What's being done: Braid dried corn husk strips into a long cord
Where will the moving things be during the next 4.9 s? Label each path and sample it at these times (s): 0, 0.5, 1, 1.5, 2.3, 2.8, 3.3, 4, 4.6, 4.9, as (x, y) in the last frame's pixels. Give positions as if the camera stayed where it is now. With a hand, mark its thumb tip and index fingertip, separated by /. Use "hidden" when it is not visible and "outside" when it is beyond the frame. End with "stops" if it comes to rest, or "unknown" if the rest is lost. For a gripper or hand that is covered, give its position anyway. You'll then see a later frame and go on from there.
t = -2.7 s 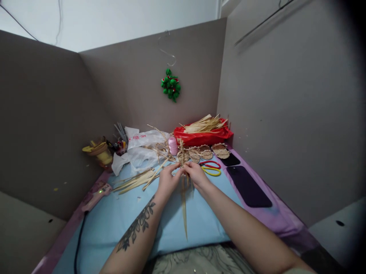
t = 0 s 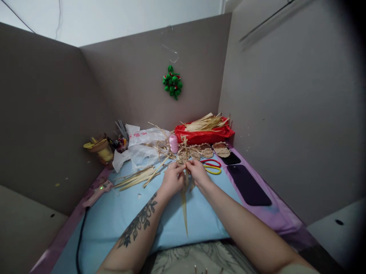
braided corn husk cord: (185, 155) (181, 156) (181, 156) (178, 156) (178, 157) (179, 160) (188, 152) (183, 158) stops
long corn husk strip: (185, 210) (185, 209) (185, 208) (184, 208) (184, 207) (184, 204) (173, 203) (197, 181) stops
left hand: (182, 172)/(188, 168) (182, 169)/(183, 171) (181, 167)/(180, 173) (178, 165)/(177, 171) (178, 165)/(179, 170) (168, 161)/(170, 161) (184, 174)/(181, 173) (180, 165)/(177, 167) (177, 166)/(177, 167) (178, 166)/(178, 163)
right hand: (184, 162)/(188, 166) (181, 168)/(183, 170) (181, 168)/(183, 170) (178, 171)/(179, 174) (179, 168)/(179, 170) (184, 166)/(187, 168) (191, 164)/(194, 166) (185, 173)/(188, 173) stops

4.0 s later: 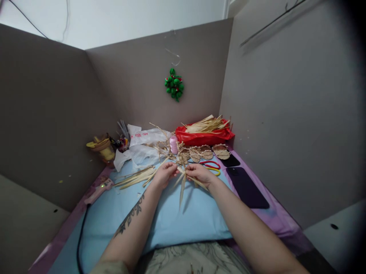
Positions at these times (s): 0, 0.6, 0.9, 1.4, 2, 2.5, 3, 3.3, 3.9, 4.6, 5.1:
braided corn husk cord: (182, 158) (182, 159) (183, 158) (184, 158) (188, 154) (178, 159) (174, 159) stops
long corn husk strip: (196, 181) (195, 181) (196, 181) (195, 179) (159, 147) (200, 194) (198, 194) (192, 199) stops
left hand: (179, 165)/(177, 167) (176, 166)/(176, 167) (177, 166)/(177, 163) (175, 168)/(176, 168) (152, 154)/(152, 156) (183, 172)/(181, 173) (180, 169)/(177, 171) (179, 168)/(177, 170) (182, 171)/(178, 166) (183, 172)/(179, 170) (179, 173)/(179, 171)
right hand: (184, 173)/(187, 173) (186, 175)/(187, 175) (186, 174)/(188, 174) (187, 172)/(188, 171) (188, 167)/(188, 165) (180, 172)/(186, 175) (181, 172)/(185, 175) (180, 171)/(184, 176) (180, 170)/(185, 175) (181, 174)/(183, 177) (181, 174)/(183, 177)

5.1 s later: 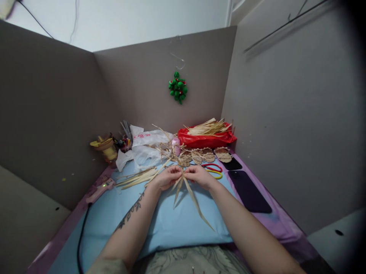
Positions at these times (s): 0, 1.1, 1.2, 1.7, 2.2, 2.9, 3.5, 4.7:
long corn husk strip: (196, 202) (188, 204) (192, 202) (201, 193) (200, 191) hidden hidden hidden
left hand: (182, 174)/(181, 173) (186, 171)/(181, 172) (186, 172)/(181, 173) (184, 174)/(182, 179) (185, 172)/(181, 177) (180, 167)/(176, 173) (172, 162)/(171, 166) (180, 167)/(179, 172)
right hand: (183, 176)/(185, 179) (183, 178)/(184, 177) (183, 178)/(184, 177) (187, 175)/(185, 172) (186, 172)/(187, 174) (179, 176)/(175, 174) (189, 172)/(185, 170) (183, 171)/(183, 166)

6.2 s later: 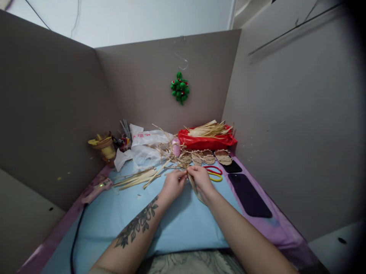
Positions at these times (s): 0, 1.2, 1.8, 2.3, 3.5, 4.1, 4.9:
left hand: (187, 177)/(190, 178) (180, 173)/(181, 177) (178, 167)/(176, 172) (181, 171)/(181, 176) (183, 172)/(187, 171) (186, 175)/(187, 181) (186, 175)/(187, 175)
right hand: (187, 169)/(188, 173) (184, 175)/(185, 175) (180, 174)/(177, 170) (184, 172)/(185, 175) stops

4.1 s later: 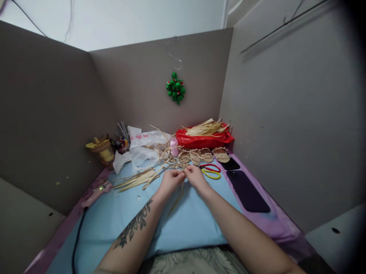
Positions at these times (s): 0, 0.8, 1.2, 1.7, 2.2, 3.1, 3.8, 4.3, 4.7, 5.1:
left hand: (185, 174)/(185, 180) (185, 174)/(186, 174) (182, 172)/(182, 176) (179, 170)/(179, 174) (178, 167)/(178, 172) (181, 171)/(182, 176) (181, 170)/(184, 171) (182, 171)/(181, 176) (178, 167)/(176, 171) (180, 167)/(179, 172)
right hand: (186, 171)/(185, 173) (184, 171)/(184, 173) (183, 171)/(184, 173) (181, 173)/(181, 175) (182, 171)/(180, 167) (186, 170)/(184, 172) (183, 170)/(186, 173) (183, 170)/(184, 172) (178, 173)/(176, 172) (180, 171)/(180, 169)

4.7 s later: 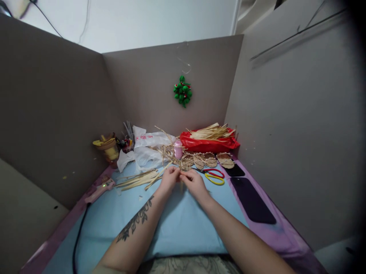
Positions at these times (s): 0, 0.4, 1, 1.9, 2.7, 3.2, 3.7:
left hand: (182, 169)/(180, 173) (183, 170)/(183, 174) (184, 173)/(183, 177) (187, 174)/(189, 171) (185, 176)/(186, 178) (186, 177)/(187, 183) (186, 177)/(186, 183)
right hand: (181, 175)/(179, 174) (184, 173)/(184, 171) (189, 173)/(188, 175) (186, 172)/(189, 175) (185, 175)/(190, 178) (185, 177)/(191, 181) (185, 178)/(191, 181)

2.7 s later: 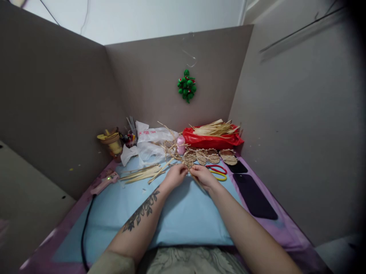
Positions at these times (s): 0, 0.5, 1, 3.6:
right hand: (188, 170)/(192, 174) (188, 172)/(193, 176) (188, 173)/(194, 176) (201, 109)/(202, 107)

